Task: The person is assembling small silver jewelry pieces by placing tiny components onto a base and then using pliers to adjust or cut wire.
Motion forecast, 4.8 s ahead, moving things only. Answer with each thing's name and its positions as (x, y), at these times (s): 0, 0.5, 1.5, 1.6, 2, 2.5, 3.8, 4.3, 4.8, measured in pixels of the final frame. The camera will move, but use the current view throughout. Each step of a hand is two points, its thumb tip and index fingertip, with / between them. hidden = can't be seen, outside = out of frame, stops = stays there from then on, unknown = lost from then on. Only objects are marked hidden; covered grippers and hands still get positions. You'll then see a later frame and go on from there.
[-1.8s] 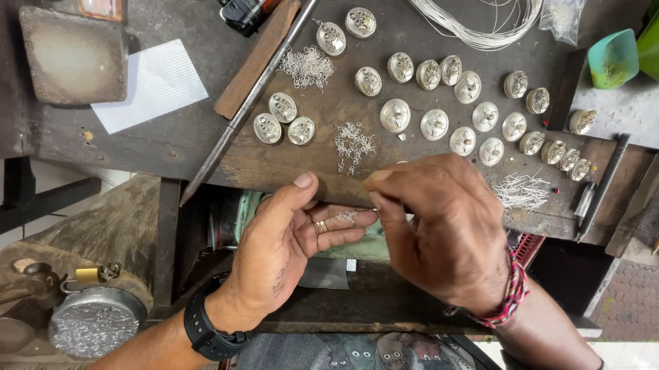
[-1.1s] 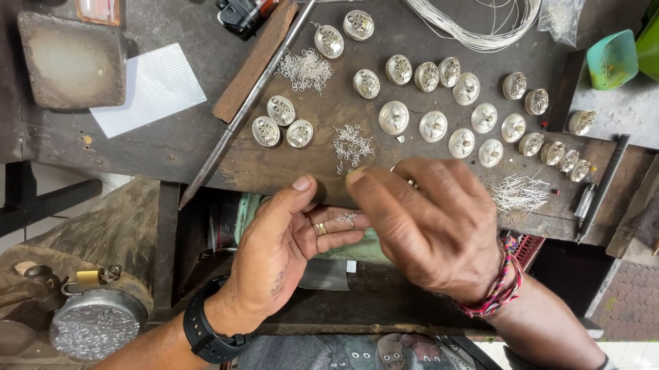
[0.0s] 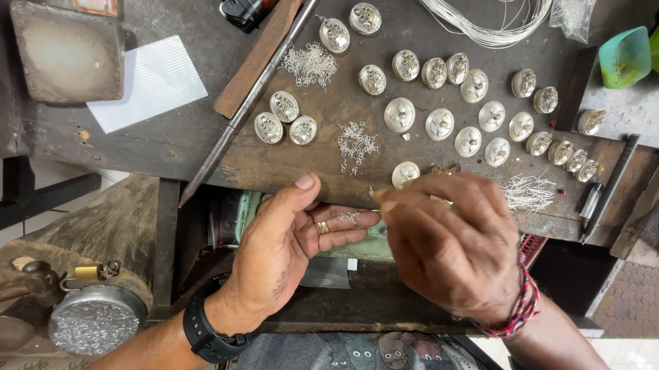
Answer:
left hand: (313, 180)/(303, 215) (314, 179)/(305, 215) (310, 180)/(349, 196) (313, 179)/(333, 207) (309, 179)/(330, 211) (310, 181)/(327, 213) (309, 179)/(320, 208) (309, 178)/(321, 209) (309, 182)/(346, 185)
right hand: (396, 204)/(396, 217) (406, 202)/(408, 199) (380, 238)/(381, 239) (388, 223)/(392, 223) (374, 199)/(374, 195) (371, 180)/(353, 173) (394, 213)/(386, 197) (390, 207)/(379, 189) (392, 252)/(371, 227)

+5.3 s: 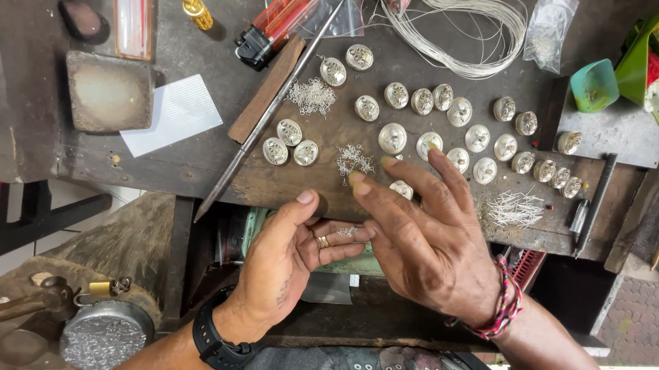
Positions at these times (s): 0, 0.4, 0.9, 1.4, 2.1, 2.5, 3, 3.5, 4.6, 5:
left hand: (311, 195)/(339, 210) (313, 194)/(349, 197) (313, 194)/(313, 225) (311, 194)/(309, 226) (311, 193)/(343, 201) (312, 195)/(325, 213) (313, 193)/(330, 210) (311, 194)/(325, 210) (310, 196)/(348, 197) (312, 197)/(347, 192)
right hand: (377, 221)/(364, 192) (385, 228)/(371, 204) (395, 215)/(379, 189) (396, 220)/(383, 199) (390, 224)/(367, 207) (385, 235)/(362, 217) (388, 229)/(366, 213) (383, 231)/(364, 213) (384, 225)/(356, 205) (378, 244)/(360, 224)

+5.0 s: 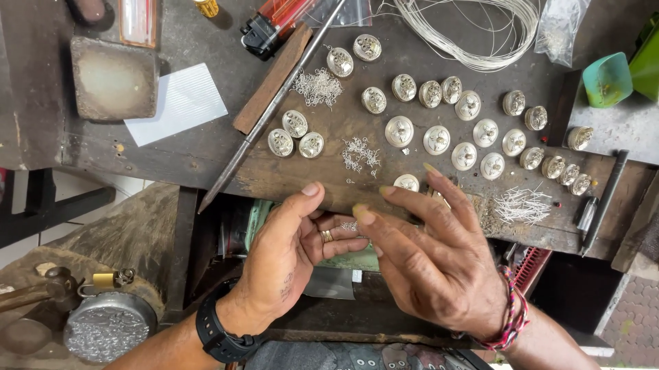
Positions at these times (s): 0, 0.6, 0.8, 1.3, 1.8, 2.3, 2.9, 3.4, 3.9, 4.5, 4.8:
left hand: (318, 190)/(352, 186) (318, 191)/(337, 197) (318, 189)/(358, 189) (318, 186)/(317, 217) (321, 190)/(347, 192) (318, 188)/(335, 208) (317, 190)/(350, 192) (317, 187)/(324, 216) (319, 188)/(313, 220) (319, 188)/(323, 215) (319, 188)/(315, 217)
right hand: (384, 239)/(367, 218) (377, 247)/(363, 216) (400, 238)/(386, 223) (398, 216)/(387, 190) (390, 252)/(374, 226) (380, 202)/(362, 169) (387, 206)/(360, 177) (401, 204)/(383, 179) (408, 214)/(395, 194) (410, 215)/(398, 194) (409, 221)/(393, 200)

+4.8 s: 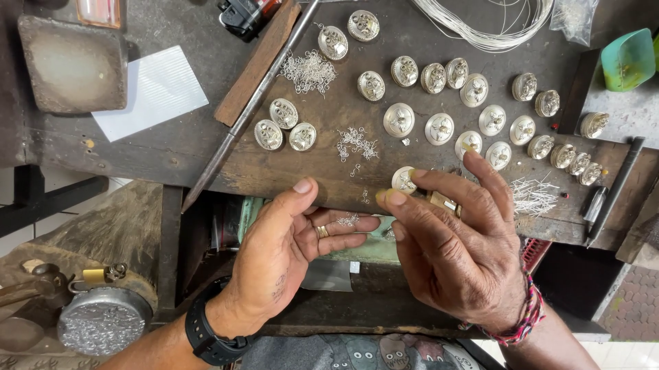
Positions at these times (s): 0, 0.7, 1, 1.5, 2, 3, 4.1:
small cluster of tiny silver links: (348, 220) (348, 221) (346, 221) (346, 222) (341, 224) (343, 226) (367, 248)
left hand: (311, 185)/(307, 217) (311, 184)/(325, 209) (310, 183)/(337, 196) (310, 184)/(333, 194) (308, 187)/(342, 188) (305, 186)/(335, 185) (330, 210)/(377, 200)
right hand: (409, 222)/(392, 199) (399, 221)/(377, 199) (389, 226)/(366, 203) (390, 227)/(363, 203) (381, 244)/(357, 222) (376, 231)/(350, 201) (443, 284)/(447, 267)

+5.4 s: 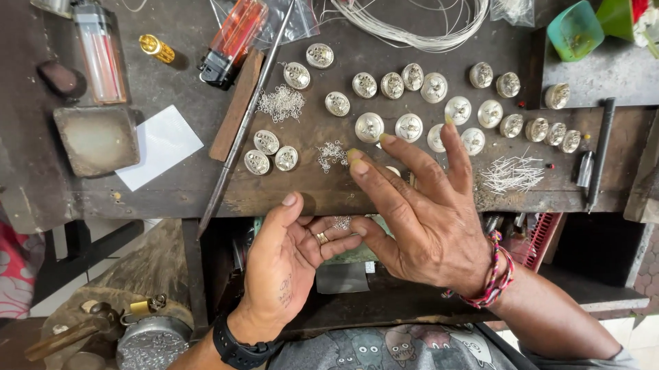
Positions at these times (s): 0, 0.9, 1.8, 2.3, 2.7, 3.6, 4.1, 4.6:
left hand: (296, 198)/(326, 196) (293, 197)/(335, 189) (294, 197)/(334, 190) (293, 197)/(327, 195) (293, 196)/(325, 206) (292, 195)/(321, 213) (292, 196)/(330, 201) (293, 195)/(326, 199)
right hand: (351, 222)/(358, 166) (359, 217)/(359, 186) (366, 220)/(355, 202) (372, 222)/(354, 205) (372, 215)/(363, 189) (373, 208)/(361, 184) (375, 215)/(360, 196) (378, 214)/(366, 193)

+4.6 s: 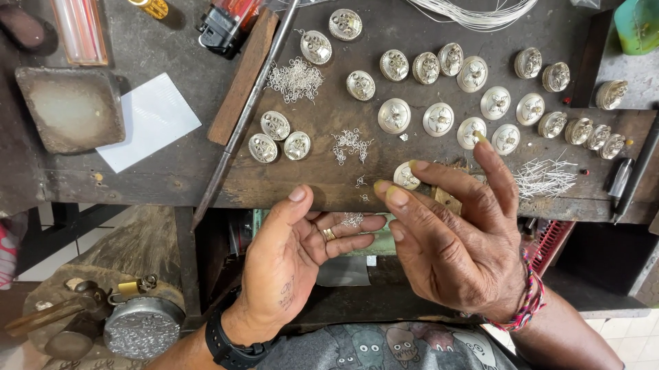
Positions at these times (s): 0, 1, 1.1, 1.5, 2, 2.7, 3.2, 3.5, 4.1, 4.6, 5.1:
left hand: (307, 191)/(343, 198) (306, 192)/(329, 209) (305, 192)/(337, 207) (307, 192)/(349, 196) (305, 194)/(347, 191) (305, 193)/(353, 193) (305, 192)/(353, 193) (304, 191)/(342, 204) (307, 191)/(313, 223) (306, 191)/(331, 210) (306, 192)/(349, 196)
right hand: (405, 220)/(395, 198) (401, 220)/(395, 193) (396, 218)/(389, 189) (398, 220)/(382, 191) (390, 245)/(384, 224) (397, 215)/(394, 184) (398, 216)/(378, 188) (397, 215)/(381, 191) (405, 209)/(396, 174) (417, 213)/(405, 182) (417, 216)/(404, 184)

